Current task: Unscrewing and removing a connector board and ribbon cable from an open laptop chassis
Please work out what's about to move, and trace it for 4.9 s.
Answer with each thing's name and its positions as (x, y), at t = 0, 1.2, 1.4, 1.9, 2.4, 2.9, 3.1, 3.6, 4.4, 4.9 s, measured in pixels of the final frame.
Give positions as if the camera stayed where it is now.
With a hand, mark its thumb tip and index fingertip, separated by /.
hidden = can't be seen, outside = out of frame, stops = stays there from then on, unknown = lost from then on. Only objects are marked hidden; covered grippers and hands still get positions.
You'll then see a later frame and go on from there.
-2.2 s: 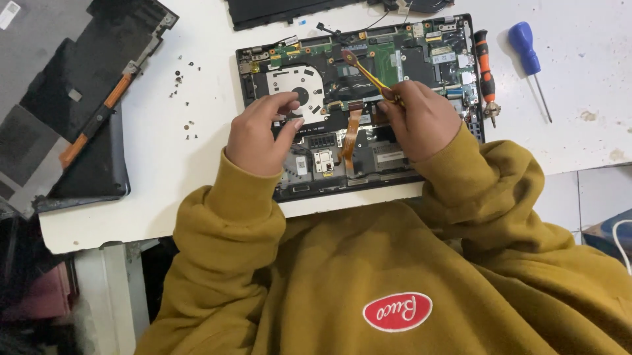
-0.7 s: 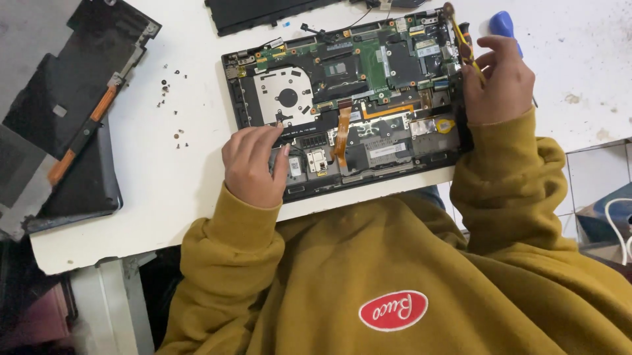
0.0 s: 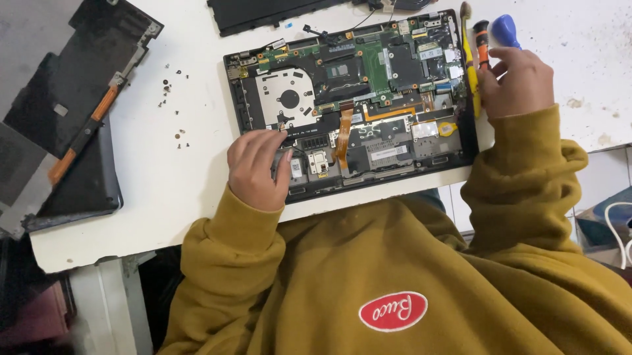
orange and black screwdriver: (483, 54) (260, 96) (260, 103) (270, 119) (278, 132) (280, 143) (273, 152) (268, 166) (267, 168) (274, 161)
left hand: (286, 150)/(284, 136) (290, 175)/(277, 155) (284, 164)/(282, 152) (284, 162)/(282, 162) (298, 162)/(256, 126) (298, 168)/(257, 135) (298, 170)/(256, 135) (296, 173)/(257, 138) (296, 179)/(249, 136) (284, 139)/(287, 129)
right hand: (486, 67)/(493, 50) (287, 99)/(289, 33) (286, 105)/(283, 48) (285, 108)/(282, 63) (288, 109)/(289, 62) (290, 116)/(293, 75) (287, 120)/(285, 82) (289, 130)/(280, 97) (284, 129)/(258, 98) (268, 145)/(245, 94)

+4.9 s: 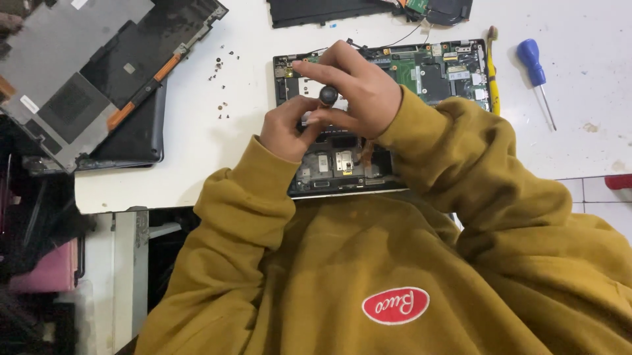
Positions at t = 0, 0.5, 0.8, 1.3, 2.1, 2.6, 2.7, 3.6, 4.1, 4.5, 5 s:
orange and black screwdriver: (325, 103) (327, 95) (322, 102) (324, 103) (322, 106) (322, 102) (323, 106) (329, 97) (330, 98) (325, 93) (336, 85)
left hand: (321, 114)/(324, 107) (321, 113)/(320, 104) (325, 118)/(317, 100) (326, 120)/(319, 105) (316, 115)/(315, 110) (315, 116)/(315, 97) (316, 117)/(315, 88) (317, 113)/(316, 88) (320, 116)/(322, 98) (317, 112)/(315, 97) (305, 104)/(311, 95)
right hand: (308, 113)/(299, 61) (316, 88)/(319, 55) (313, 101)/(309, 70) (318, 98)/(312, 69) (316, 111)/(318, 70) (320, 102)/(315, 68) (312, 112)/(311, 75) (327, 103)/(339, 84) (324, 102)/(340, 87) (327, 98)/(334, 78) (342, 76)/(360, 59)

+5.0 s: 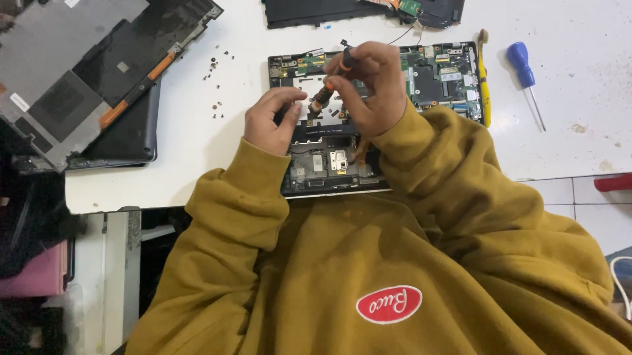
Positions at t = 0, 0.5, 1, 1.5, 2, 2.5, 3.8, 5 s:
orange and black screwdriver: (331, 85) (343, 66) (362, 55) (354, 56) (350, 59) (322, 84) (303, 113) (408, 7)
connector board with black and orange ribbon cable: (314, 131) (314, 131) (314, 131) (314, 131) (314, 131) (314, 131) (297, 136) (293, 77)
left hand: (299, 105)/(305, 96) (310, 113)/(311, 110) (280, 84)/(278, 87) (319, 83)/(318, 79) (307, 85)/(305, 68) (272, 128)/(276, 117) (269, 143)/(274, 142) (263, 82)/(264, 82)
right hand: (336, 76)/(354, 59) (353, 49)/(377, 29) (366, 37)/(394, 19) (357, 40)/(383, 23) (353, 44)/(379, 27) (328, 75)/(349, 57) (308, 126)/(312, 112) (392, 20)/(395, 31)

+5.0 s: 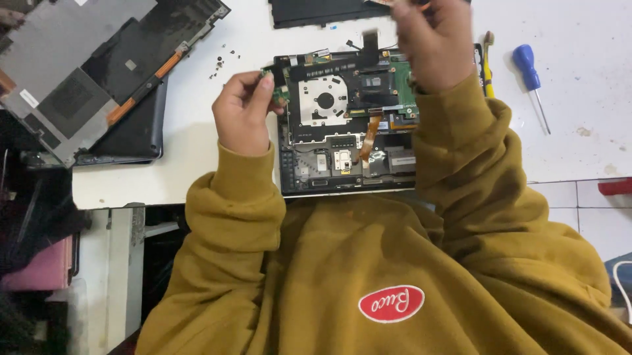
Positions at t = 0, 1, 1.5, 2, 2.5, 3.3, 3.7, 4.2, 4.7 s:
yellow toothbrush: (488, 77) (490, 70) (490, 68) (378, 70) (371, 70) (373, 72) (377, 70) stops
orange and black screwdriver: (419, 6) (377, 114) stops
connector board with black and orange ribbon cable: (301, 75) (351, 42) (358, 49) (359, 44) (359, 53) (357, 50) (362, 43) stops
left hand: (270, 79)/(272, 79) (330, 56)/(324, 54) (341, 61)/(332, 57) (339, 60)/(337, 53) (335, 57)/(340, 43) (338, 61)/(346, 38) (339, 65)/(339, 26) stops
right hand: (401, 19)/(403, 30) (482, 60)/(477, 53) (502, 69)/(499, 61) (380, 81)/(370, 58) (376, 83)/(363, 56) (377, 90)/(366, 59) (379, 89)/(374, 55) (382, 89)/(374, 57) (384, 86)/(374, 54)

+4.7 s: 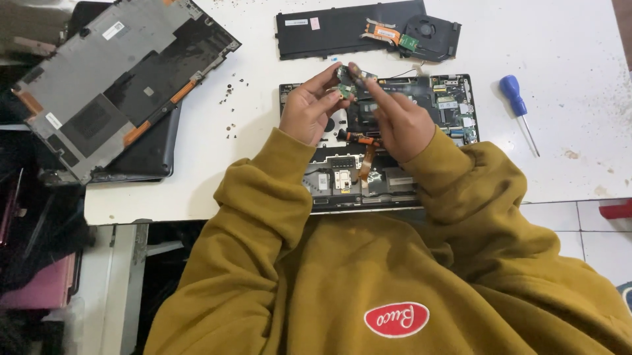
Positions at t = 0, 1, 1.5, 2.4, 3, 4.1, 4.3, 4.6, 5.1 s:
yellow toothbrush: (375, 97) (368, 101) (374, 94) (367, 110) (364, 113) (386, 94) (381, 98) (371, 104) (363, 112)
connector board with black and orange ribbon cable: (357, 78) (354, 81) (353, 81) (351, 82) (353, 82) (362, 97) (359, 97) (329, 84) (329, 85)
left hand: (339, 95)/(339, 65) (340, 100)/(342, 68) (340, 97)/(338, 69) (331, 90)/(334, 71) (329, 88)/(335, 72) (340, 92)/(348, 77) (343, 93)/(348, 89) (310, 79)/(315, 78) (312, 79)/(318, 77)
right hand: (379, 114)/(368, 86) (374, 117)/(362, 89) (379, 113)/(369, 86) (371, 122)/(360, 95) (372, 119)/(357, 99) (377, 107)/(376, 81) (372, 110)/(372, 85) (371, 115)/(366, 88) (366, 122)/(358, 97)

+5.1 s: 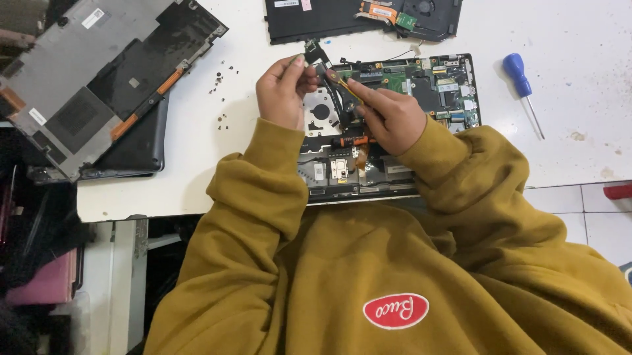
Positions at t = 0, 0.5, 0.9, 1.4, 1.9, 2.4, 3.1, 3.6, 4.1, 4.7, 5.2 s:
yellow toothbrush: (359, 97) (370, 83) (408, 68) (403, 74) (399, 75) (365, 84) (368, 86) (364, 88) (369, 86) stops
connector board with black and orange ribbon cable: (323, 68) (346, 89) (321, 58) (367, 72) (365, 73) (333, 47) (334, 50) (332, 46) (327, 50) (344, 61) (342, 63)
left hand: (304, 63)/(311, 60) (328, 75)/(335, 79) (297, 68)/(297, 51) (354, 96)/(370, 85) (360, 96)/(361, 90) (329, 72)/(342, 66) (330, 73)/(336, 65) (326, 74)/(336, 65) (322, 73)/(329, 68) (332, 82)/(340, 73) (335, 84)/(343, 77)
right hand: (362, 107)/(354, 80) (374, 94)/(367, 66) (404, 80)/(395, 69) (389, 85)/(384, 74) (380, 88)/(384, 77) (367, 100)/(361, 68) (366, 100)/(356, 72) (364, 105)/(353, 74) (373, 97)/(365, 68) stops

